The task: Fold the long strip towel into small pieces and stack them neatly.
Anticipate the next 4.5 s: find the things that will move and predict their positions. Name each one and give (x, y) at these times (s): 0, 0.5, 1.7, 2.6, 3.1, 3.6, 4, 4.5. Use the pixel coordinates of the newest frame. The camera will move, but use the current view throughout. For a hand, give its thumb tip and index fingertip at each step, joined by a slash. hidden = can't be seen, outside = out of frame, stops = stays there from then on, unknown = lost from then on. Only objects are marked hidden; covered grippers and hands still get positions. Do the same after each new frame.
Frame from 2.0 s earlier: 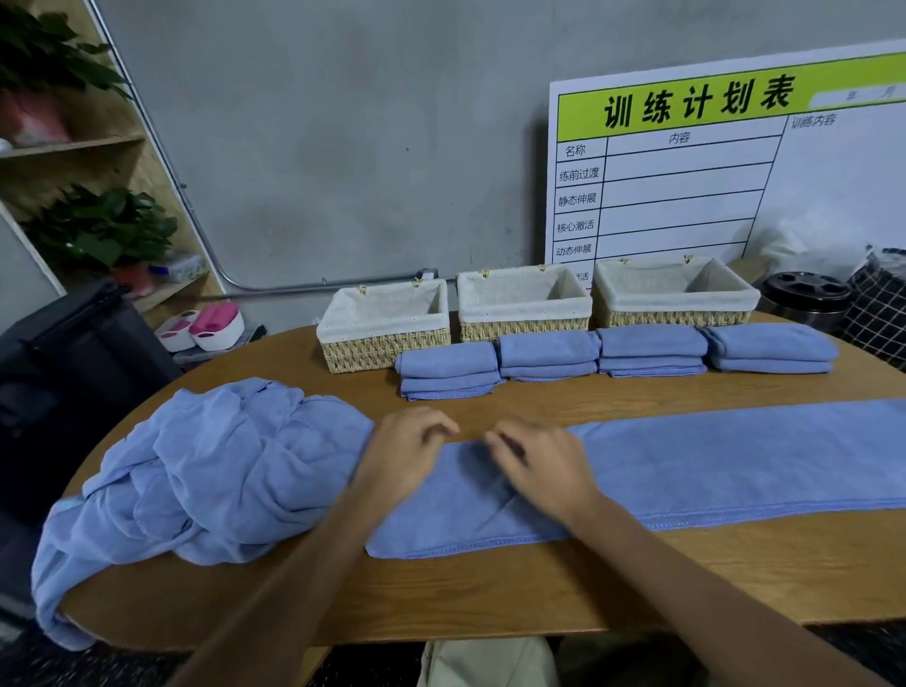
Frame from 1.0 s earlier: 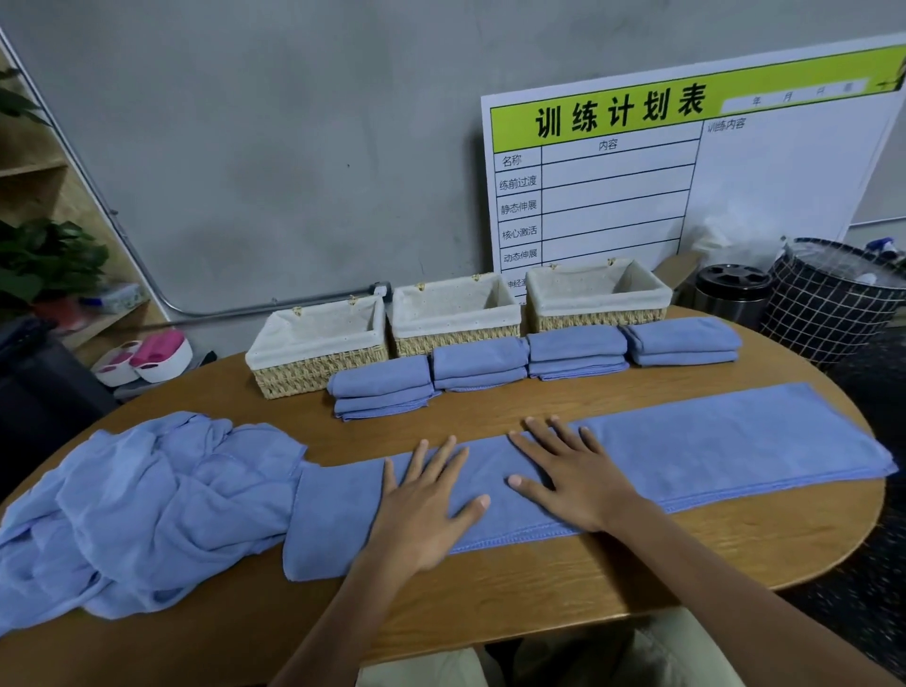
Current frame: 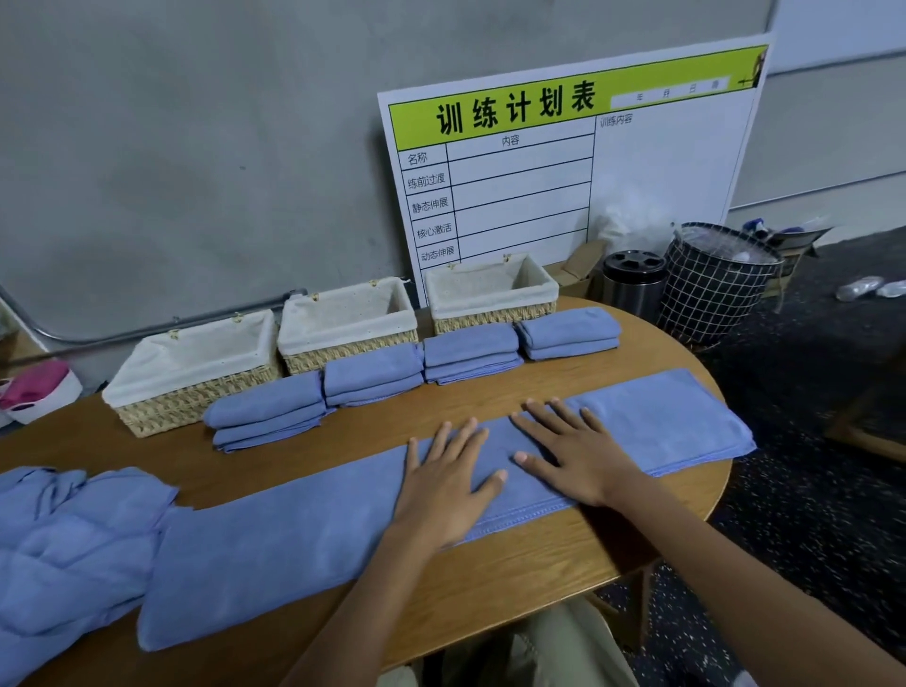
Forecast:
blue towel: (488, 482) (491, 474) (436, 482) (544, 460) (458, 483) (350, 507) (333, 522) (341, 522)
left hand: (501, 470)/(484, 422) (501, 470)/(485, 424) (607, 387)/(600, 377) (646, 355)/(663, 334) (408, 286)/(460, 324) (167, 363)/(234, 410) (197, 441)/(205, 490) (373, 492)/(368, 444)
right hand: (521, 455)/(514, 408) (581, 437)/(567, 395) (659, 397)/(645, 386) (698, 388)/(705, 369) (468, 389)/(473, 343) (195, 501)/(193, 448) (142, 566)/(151, 539) (403, 450)/(409, 435)

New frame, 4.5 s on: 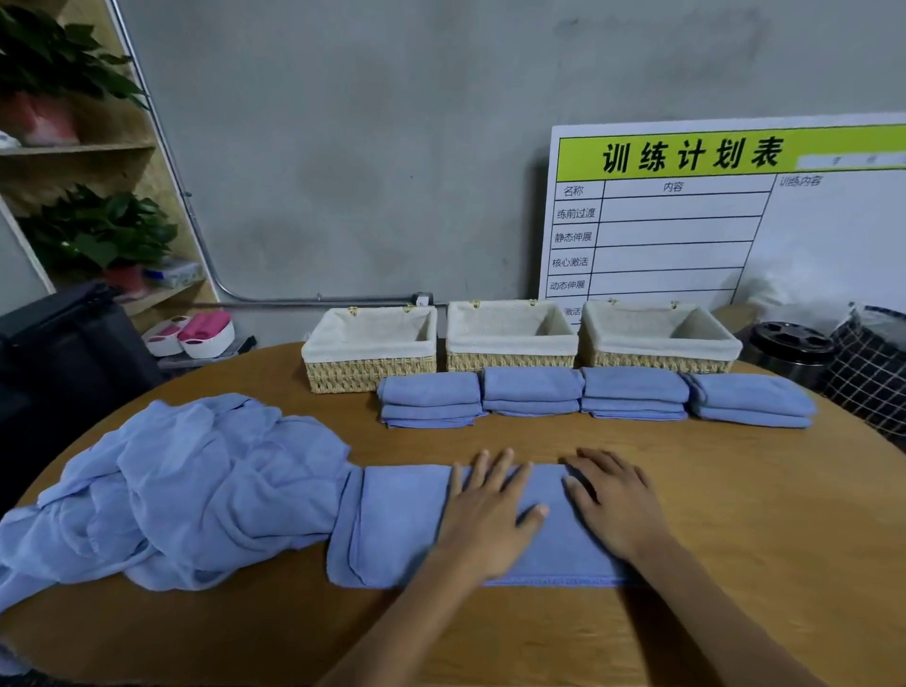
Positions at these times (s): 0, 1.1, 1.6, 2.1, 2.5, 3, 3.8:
blue towel: (495, 524) (552, 535) (601, 514) (544, 523) (521, 519) (500, 537) (502, 528)
left hand: (548, 506)/(530, 457) (649, 467)/(646, 469) (682, 430)/(686, 427) (525, 334)/(563, 377) (430, 391)/(461, 432) (497, 473)/(500, 466) (493, 435)/(492, 417)
right hand: (571, 473)/(564, 459) (661, 506)/(681, 512) (723, 491)/(739, 466) (587, 480)/(591, 441) (464, 532)/(453, 490) (524, 487)/(526, 488) (521, 476)/(527, 464)

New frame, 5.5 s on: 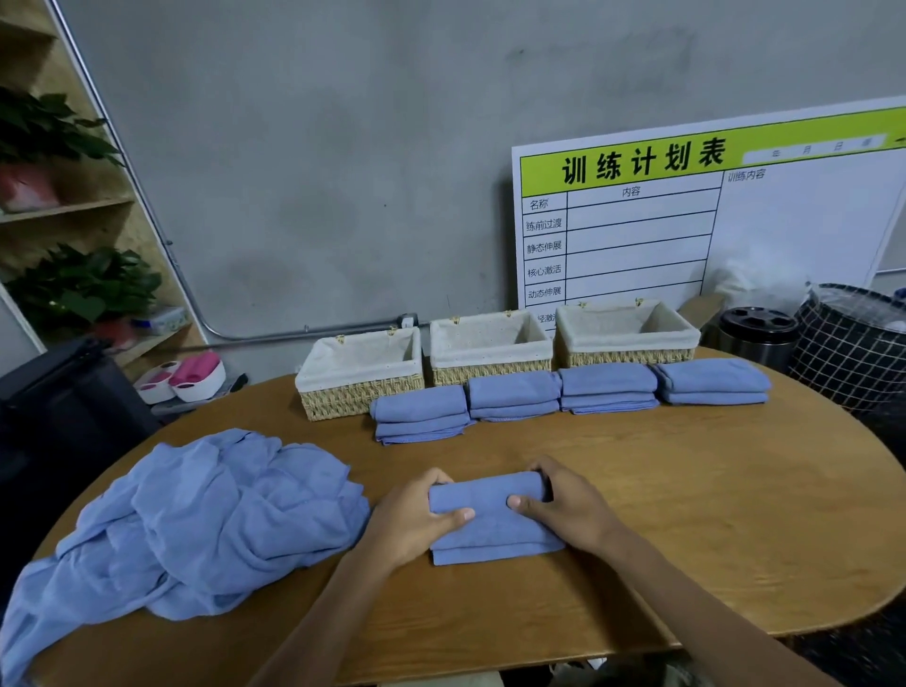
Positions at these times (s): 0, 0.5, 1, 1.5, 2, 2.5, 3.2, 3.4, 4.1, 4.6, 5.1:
blue towel: (493, 516) (514, 358) (515, 379) stops
blue towel: hidden hidden hidden hidden (261, 510) (246, 515) (418, 441) (428, 446) (446, 434) (504, 369) (505, 375)
left hand: (476, 510)/(454, 496) (489, 348)/(463, 338) (494, 377)/(475, 369) (458, 385)/(458, 392) (270, 468)/(274, 467) (276, 471)/(273, 473) (401, 378)/(383, 396) (454, 370)/(451, 381) (398, 338)/(395, 352) (409, 284)/(381, 294) (410, 280)/(395, 301)
right hand: (506, 500)/(524, 489) (533, 339)/(564, 330) (531, 373)/(556, 362) (540, 375)/(545, 366) (319, 487)/(326, 485) (305, 487)/(302, 495) (587, 349)/(585, 357) (563, 366)/(562, 356) (565, 329)/(562, 337) (590, 278)/(619, 296) (617, 276)/(617, 285)

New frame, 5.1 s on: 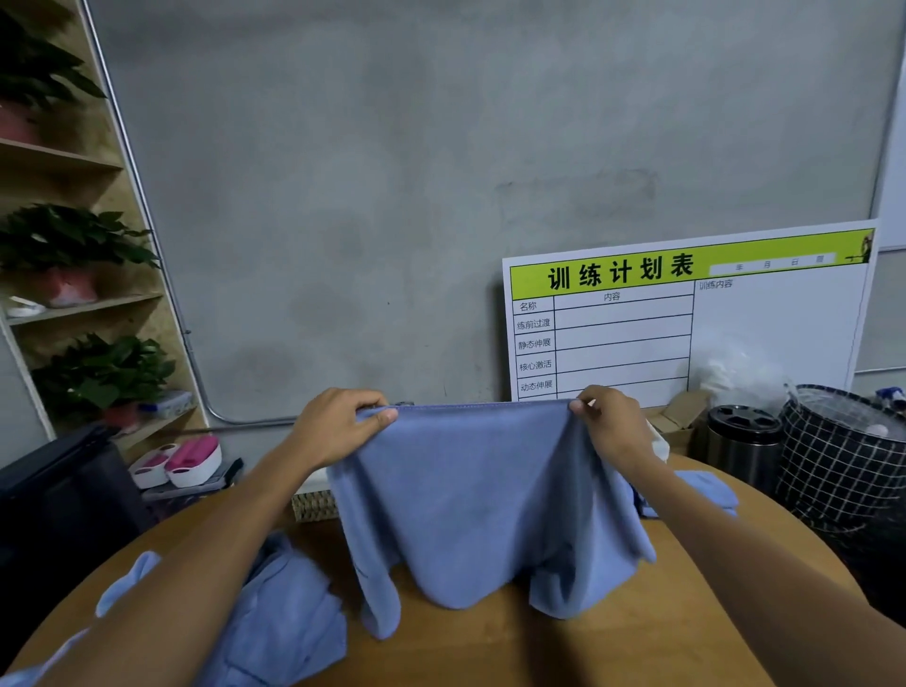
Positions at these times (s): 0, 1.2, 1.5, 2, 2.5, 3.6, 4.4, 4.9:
blue towel: (474, 496) (487, 509) (477, 575) (498, 643) (504, 652) (505, 653) (512, 667) (504, 635)
left hand: (392, 410)/(379, 425) (291, 377)/(267, 395) (338, 426)/(322, 432) (388, 534)/(374, 534) (429, 608)/(418, 572) (363, 548)/(360, 552) (367, 637)/(351, 647) (364, 586)/(357, 597)
right hand: (576, 403)/(576, 412) (608, 346)/(696, 368) (576, 404)/(634, 419) (566, 515)/(593, 521) (585, 574)/(579, 549) (612, 520)/(614, 527) (645, 586)/(652, 602) (638, 553)/(639, 566)

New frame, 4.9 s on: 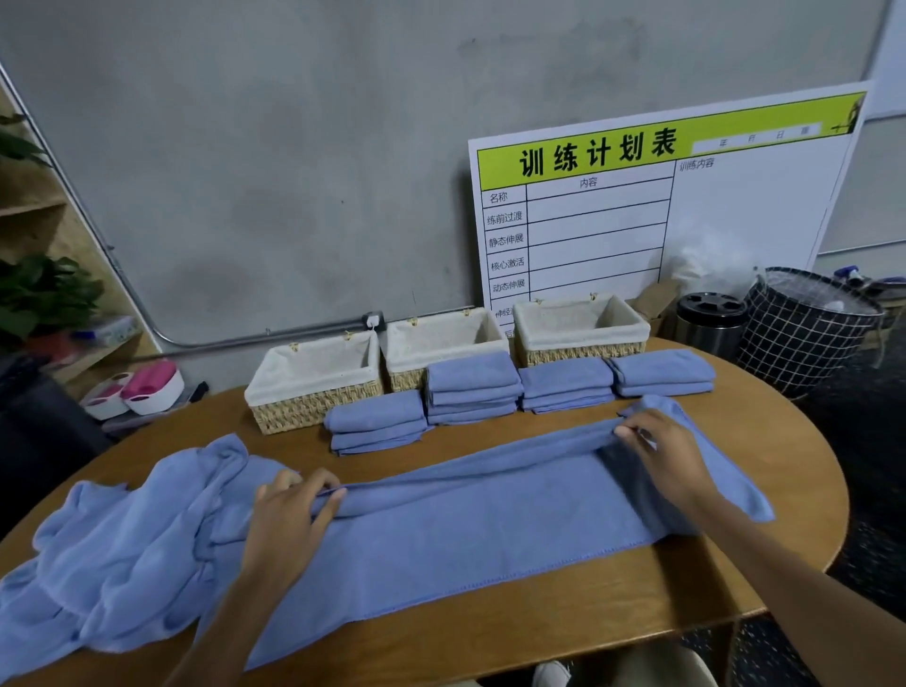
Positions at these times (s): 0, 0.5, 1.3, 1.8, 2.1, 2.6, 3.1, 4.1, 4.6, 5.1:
left hand: (338, 487)/(332, 497) (346, 567)/(336, 571) (346, 591)/(338, 579) (354, 570)/(335, 566) (344, 609)/(331, 614) (318, 577)/(302, 607) (419, 560)/(418, 530) (658, 499)/(621, 450) (642, 505)/(605, 452) (584, 511)/(558, 462)
right hand: (621, 430)/(621, 442) (653, 485)/(652, 493) (658, 498)/(660, 505) (653, 485)/(655, 496) (662, 505)/(662, 507) (688, 486)/(698, 488) (699, 490)/(700, 486) (640, 455)/(628, 434) stops

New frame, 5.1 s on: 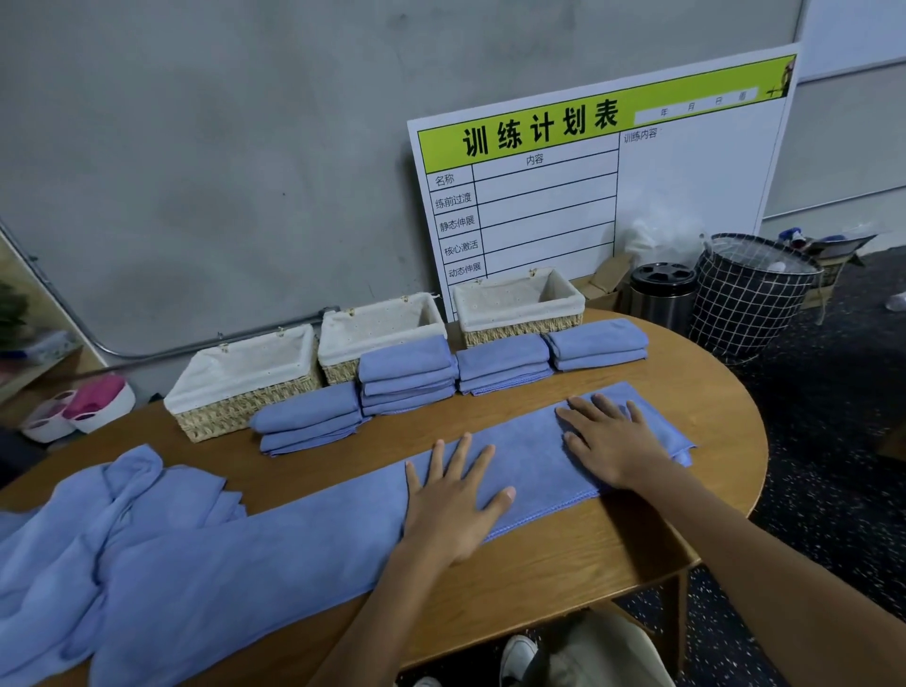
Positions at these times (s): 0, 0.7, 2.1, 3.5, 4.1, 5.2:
blue towel: (418, 510) (464, 488) (470, 480) (472, 486) (472, 478) (511, 461)
left hand: (511, 489)/(490, 442) (481, 489)/(459, 444) (323, 540)/(310, 494) (420, 499)/(395, 456) (556, 463)/(531, 421) (685, 367)/(680, 361)
right hand: (566, 428)/(558, 404) (550, 434)/(542, 406) (421, 497)/(419, 452) (509, 468)/(505, 425) (594, 436)/(579, 404) (688, 404)/(709, 403)

